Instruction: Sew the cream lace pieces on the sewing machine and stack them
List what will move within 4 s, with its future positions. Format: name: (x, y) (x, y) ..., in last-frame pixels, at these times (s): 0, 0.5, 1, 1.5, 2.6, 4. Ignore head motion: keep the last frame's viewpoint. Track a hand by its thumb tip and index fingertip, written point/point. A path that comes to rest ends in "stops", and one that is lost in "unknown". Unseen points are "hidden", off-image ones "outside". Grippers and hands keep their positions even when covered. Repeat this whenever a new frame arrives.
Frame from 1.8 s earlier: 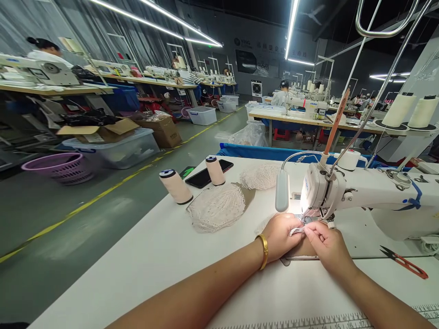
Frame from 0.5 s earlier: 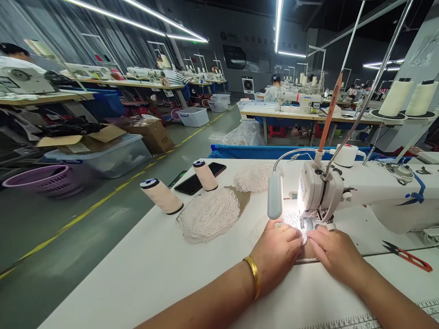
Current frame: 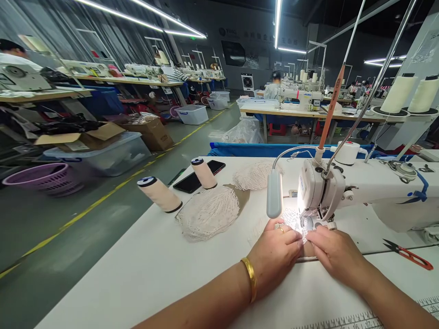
cream lace piece: (295, 224) (293, 218) (293, 213) (289, 241) (310, 234) (309, 224)
left hand: (300, 245)/(304, 251) (297, 237)/(301, 242) (298, 236)/(302, 234) (289, 230)/(284, 233) (298, 245)/(307, 247) (294, 234)/(302, 238)
right hand: (320, 242)/(312, 248) (318, 236)/(308, 238) (316, 234)/(305, 232) (302, 248)/(301, 250) (322, 244)/(310, 249) (321, 236)/(310, 237)

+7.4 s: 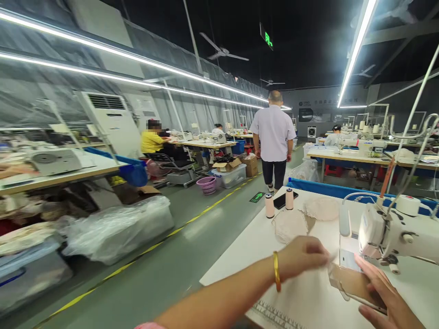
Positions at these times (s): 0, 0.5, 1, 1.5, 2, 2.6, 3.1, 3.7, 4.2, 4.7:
cream lace piece: (332, 263) (371, 303) (367, 317) (372, 315) (373, 313) (374, 314) (373, 312) (372, 314) (372, 311) (373, 303)
left hand: (328, 259)/(322, 261) outside/(371, 288) unknown

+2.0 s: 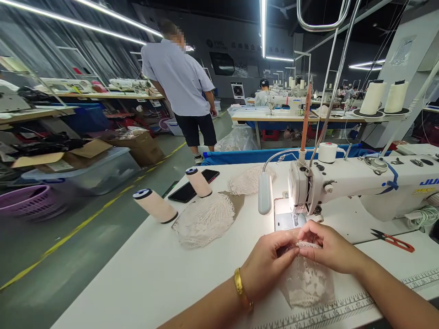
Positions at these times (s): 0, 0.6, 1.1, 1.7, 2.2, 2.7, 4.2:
cream lace piece: (307, 277) (308, 276) (306, 275) (307, 272) (307, 266) (307, 259) (304, 246)
left hand: (302, 249)/(304, 257) (298, 248)/(299, 257) (303, 250)/(298, 246) (299, 241)/(293, 253) (292, 239)/(296, 249) (297, 241)/(297, 246) (297, 257)/(292, 251)
right hand: (298, 251)/(300, 244) (300, 246)/(304, 247) (302, 244)/(305, 251) (302, 240)/(307, 243) (304, 231)/(302, 236) (307, 231)/(302, 238) (309, 234)/(305, 236)

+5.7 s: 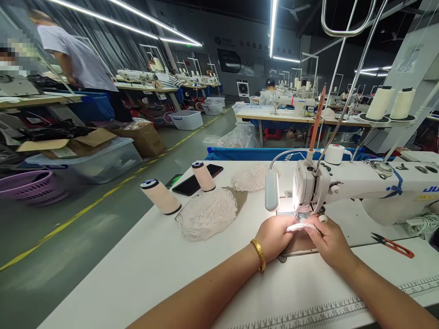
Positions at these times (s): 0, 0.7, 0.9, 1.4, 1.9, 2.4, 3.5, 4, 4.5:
left hand: (294, 230)/(297, 237) (299, 232)/(296, 241) (304, 237)/(301, 241) (305, 237)/(300, 243) (300, 250)/(299, 263) (299, 240)/(299, 253) (294, 211)/(293, 220) unknown
right hand: (308, 225)/(301, 229) (309, 225)/(301, 228) (308, 226)/(302, 232) (305, 229)/(303, 239) (302, 253)/(314, 260) (304, 244)/(315, 252) (302, 232)/(305, 239) (309, 223)/(309, 232) (325, 247)/(312, 252)

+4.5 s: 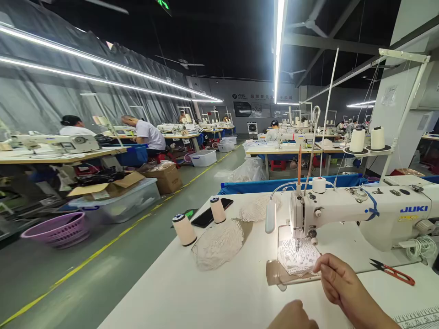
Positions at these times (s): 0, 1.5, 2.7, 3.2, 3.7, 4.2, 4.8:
red and black thread snips: (394, 272) (383, 264) (373, 258) stops
right hand: (320, 269)/(310, 279) (382, 264)/(378, 266) (327, 247)/(324, 243) (299, 246)/(302, 246) stops

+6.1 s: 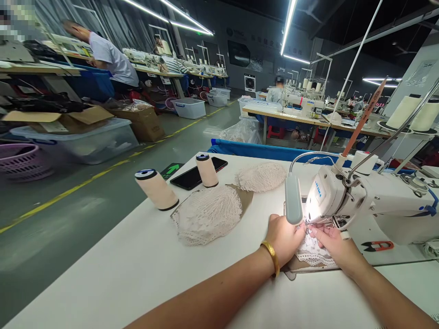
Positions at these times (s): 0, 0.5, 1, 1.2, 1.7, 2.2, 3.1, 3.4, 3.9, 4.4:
cream lace piece: (313, 249) (313, 249) (313, 249) (313, 249) (313, 249) (313, 249) (313, 249) (313, 249) (319, 246) (318, 260)
left hand: (301, 226)/(298, 237) (301, 226)/(299, 237) (301, 226)/(300, 236) (300, 227)/(300, 236) (301, 226)/(299, 236) (302, 225)/(299, 236) (302, 225)/(300, 235) (303, 225)/(297, 238) (301, 236)/(305, 239) (300, 281)/(305, 281)
right hand: (309, 228)/(308, 227) (308, 228)/(307, 226) (308, 228)/(307, 227) (309, 228)/(307, 226) (309, 227)/(307, 228) (308, 229)/(308, 228) (308, 225)/(306, 227) (308, 226)/(307, 228) (333, 229)/(332, 228) (333, 242)/(325, 248)

